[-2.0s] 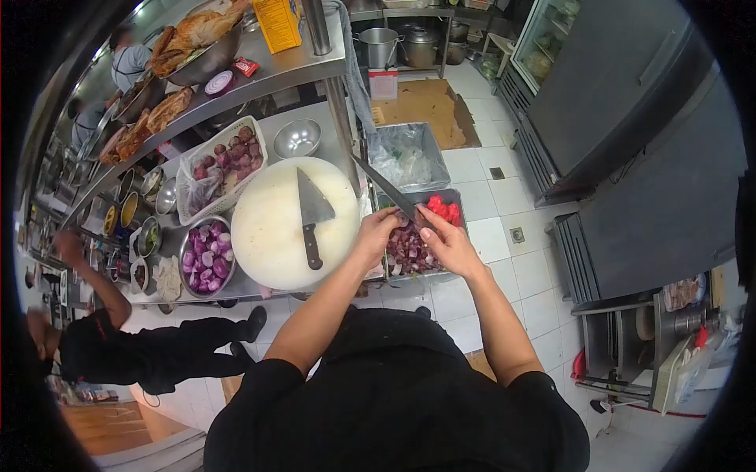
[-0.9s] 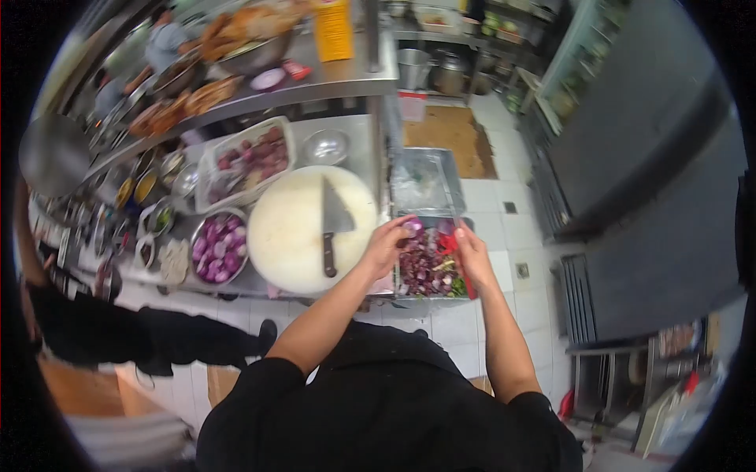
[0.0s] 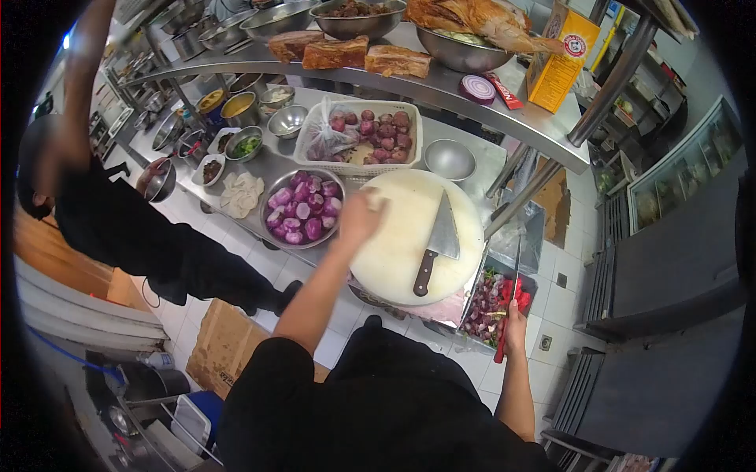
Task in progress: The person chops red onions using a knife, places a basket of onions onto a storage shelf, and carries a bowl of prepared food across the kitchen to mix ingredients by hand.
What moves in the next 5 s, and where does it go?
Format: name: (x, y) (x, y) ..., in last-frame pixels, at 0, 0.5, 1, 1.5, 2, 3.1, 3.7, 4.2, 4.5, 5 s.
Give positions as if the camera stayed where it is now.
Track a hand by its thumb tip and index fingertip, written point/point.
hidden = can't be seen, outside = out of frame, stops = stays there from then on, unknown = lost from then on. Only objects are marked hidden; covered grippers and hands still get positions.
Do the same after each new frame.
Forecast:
long knife with red handle: (514, 295) (520, 311) (505, 313) (482, 262) (509, 292) (544, 311) (534, 311) (508, 309) (514, 302) (535, 310)
red onion: hidden hidden hidden (484, 256) (500, 284) (513, 294) (506, 300) (500, 302) (505, 304) (516, 304)
left hand: (387, 204)/(376, 193) (400, 148)/(394, 144) (379, 144)/(374, 146) (484, 258)/(488, 247) (511, 293)/(511, 277) (517, 291)/(518, 282) (517, 274)/(517, 290) (506, 271)/(508, 286) (514, 281)/(515, 291) (520, 278)/(520, 294)
right hand: (516, 300)/(503, 314) (518, 313)/(516, 317) (503, 317)/(509, 317) (487, 298)/(508, 277) (509, 327)/(527, 306) (552, 316)/(532, 329) (539, 313)/(526, 309) (503, 334)/(523, 318) (511, 327)/(528, 311) (539, 316)/(527, 317)

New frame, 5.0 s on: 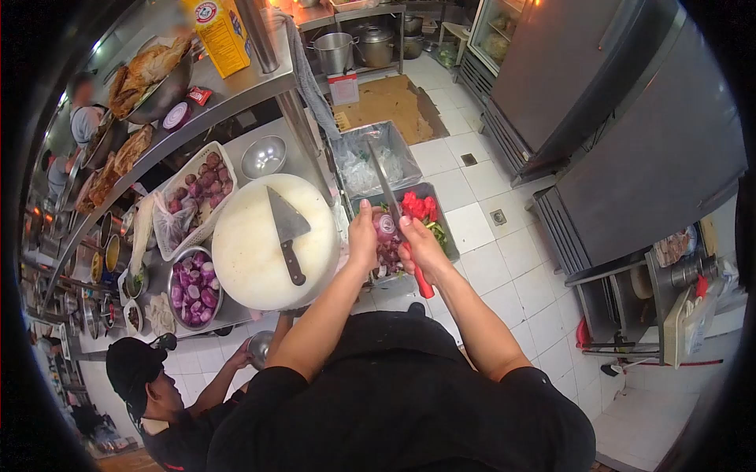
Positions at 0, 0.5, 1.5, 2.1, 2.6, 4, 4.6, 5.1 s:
long knife with red handle: (397, 217) (407, 217) (383, 226) (408, 206) (396, 221) (415, 205) (392, 222) (403, 209)
left hand: (364, 202)/(383, 213) (368, 209)/(374, 208) (371, 213)/(384, 217) (376, 211)/(388, 214) (386, 223)/(394, 217) (384, 229)/(381, 209) (376, 220)/(381, 218) (374, 226)/(378, 213)
right hand: (402, 219)/(397, 228) (414, 219)/(405, 223) (398, 236)/(395, 215) (417, 217)/(404, 207) (415, 229)/(400, 221) (422, 211)/(414, 219) (401, 231)/(402, 209) (412, 219)/(400, 212)

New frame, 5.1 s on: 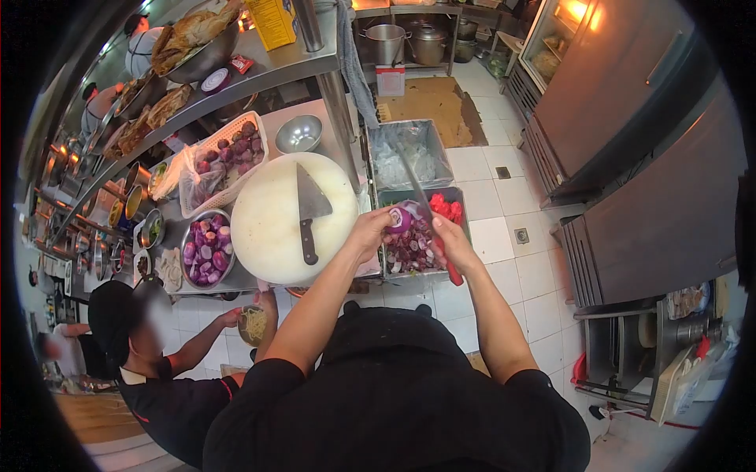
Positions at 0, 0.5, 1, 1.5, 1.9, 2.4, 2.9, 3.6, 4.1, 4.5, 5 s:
long knife with red handle: (426, 209) (434, 222) (427, 243) (414, 235) (419, 268) (411, 253) (322, 200) (368, 221) (381, 222) (386, 232) (400, 219)
red onion: (398, 219) (275, 200) hidden hidden hidden hidden hidden hidden hidden hidden hidden
red onion: hidden hidden hidden hidden hidden hidden (321, 196) (361, 216) (369, 222) (373, 230) (384, 225)
left hand: (395, 220)/(402, 208) (278, 206)/(276, 192) (207, 251)/(190, 257) (203, 190)/(191, 184) (252, 157)/(249, 155) (223, 153)/(233, 151) (315, 201)/(324, 185) (369, 224)/(365, 205) (378, 235)/(368, 214) (384, 242)/(371, 217) (378, 228)/(384, 208)
right hand: (434, 220)/(423, 211) (438, 230)/(433, 230) (429, 247)/(428, 251) (413, 242)/(417, 242) (412, 272)/(425, 270) (405, 262)/(417, 257) (340, 232)/(360, 204) (384, 255)/(405, 223) (385, 245)/(395, 227) (386, 232)/(385, 229) (408, 223)/(403, 237)

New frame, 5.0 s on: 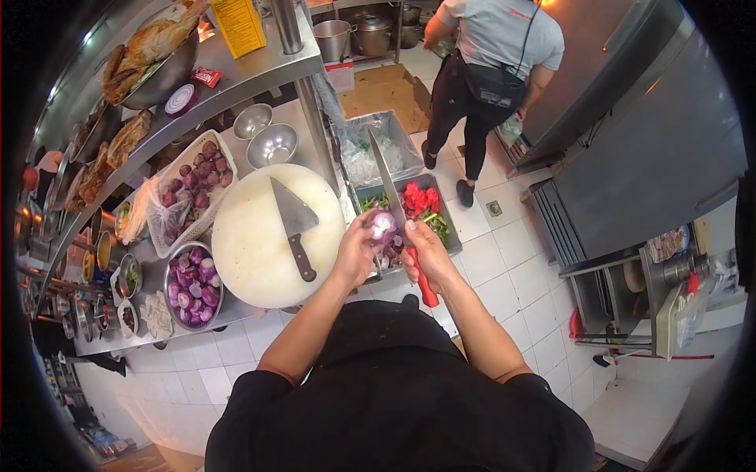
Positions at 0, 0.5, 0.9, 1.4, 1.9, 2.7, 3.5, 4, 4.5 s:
long knife with red handle: (399, 218) (405, 222) (382, 228) (388, 235) (411, 213) (382, 220) (388, 216) (399, 217) (382, 223)
red onion: (380, 227) (376, 221) (379, 215) (384, 227) (397, 222) (379, 224) (385, 232) (390, 231) (384, 225)
left hand: (376, 231)/(377, 209) (360, 198)/(382, 200) (360, 190)/(383, 201) (370, 205)/(388, 216) (382, 201)/(399, 204) (371, 200)/(381, 202) (385, 209)/(393, 217) (391, 204)/(398, 214) (380, 202)/(385, 214)
right hand: (409, 221)/(405, 236) (410, 224)/(415, 211) (398, 257)/(414, 225) (403, 261)/(417, 229) (417, 220)/(408, 228) (401, 243)/(412, 209) (407, 243)/(407, 215) (415, 236)/(421, 205) (401, 247)/(407, 209)

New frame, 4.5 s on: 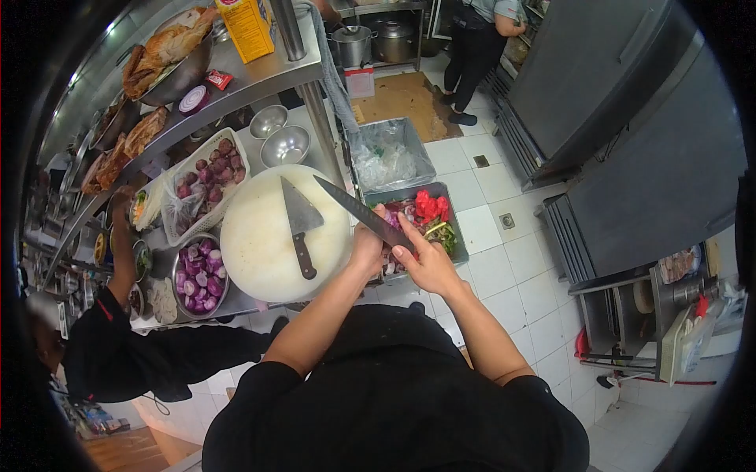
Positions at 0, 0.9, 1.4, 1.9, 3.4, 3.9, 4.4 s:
long knife with red handle: (380, 227) (380, 218) (395, 221) (386, 223) (399, 217) (371, 235) (383, 221)
right hand: (397, 251)/(407, 215) (397, 243)/(399, 216) (403, 240)/(416, 206) (403, 240)/(400, 217) (415, 236)/(419, 207) (390, 257)/(404, 211) (404, 245)/(409, 216)

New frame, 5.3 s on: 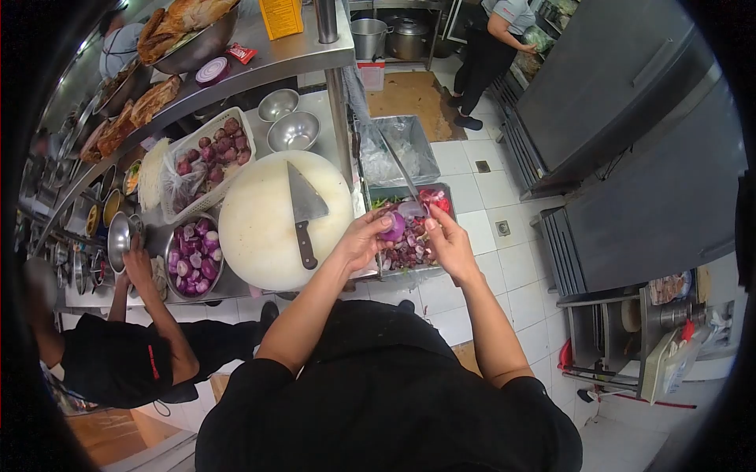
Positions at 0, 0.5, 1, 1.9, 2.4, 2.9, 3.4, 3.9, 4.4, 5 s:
long knife with red handle: (421, 205) (419, 206) (396, 224) (429, 209) (399, 215) (413, 211) (402, 221) (419, 233) (430, 269) (417, 255)
red onion: (391, 225) (382, 235) (383, 227) (392, 220) (383, 226) (248, 215) hidden hidden hidden hidden
left hand: (388, 217)/(394, 210) (380, 225)/(399, 206) (381, 212)/(395, 206) (390, 217)/(392, 200) (383, 212)/(391, 203) (257, 214)/(252, 202) (206, 267)/(184, 260) (209, 174)/(201, 164) (240, 150)/(232, 142) (190, 168)/(184, 166)
right hand: (427, 221)/(429, 209) (423, 214)/(424, 206) (405, 238)/(411, 212) (432, 214)/(433, 205) (405, 223)/(402, 212) (415, 214)/(409, 225) (407, 224)/(405, 240) (413, 221)/(433, 224) (424, 266)/(446, 263) (413, 254)/(434, 248)

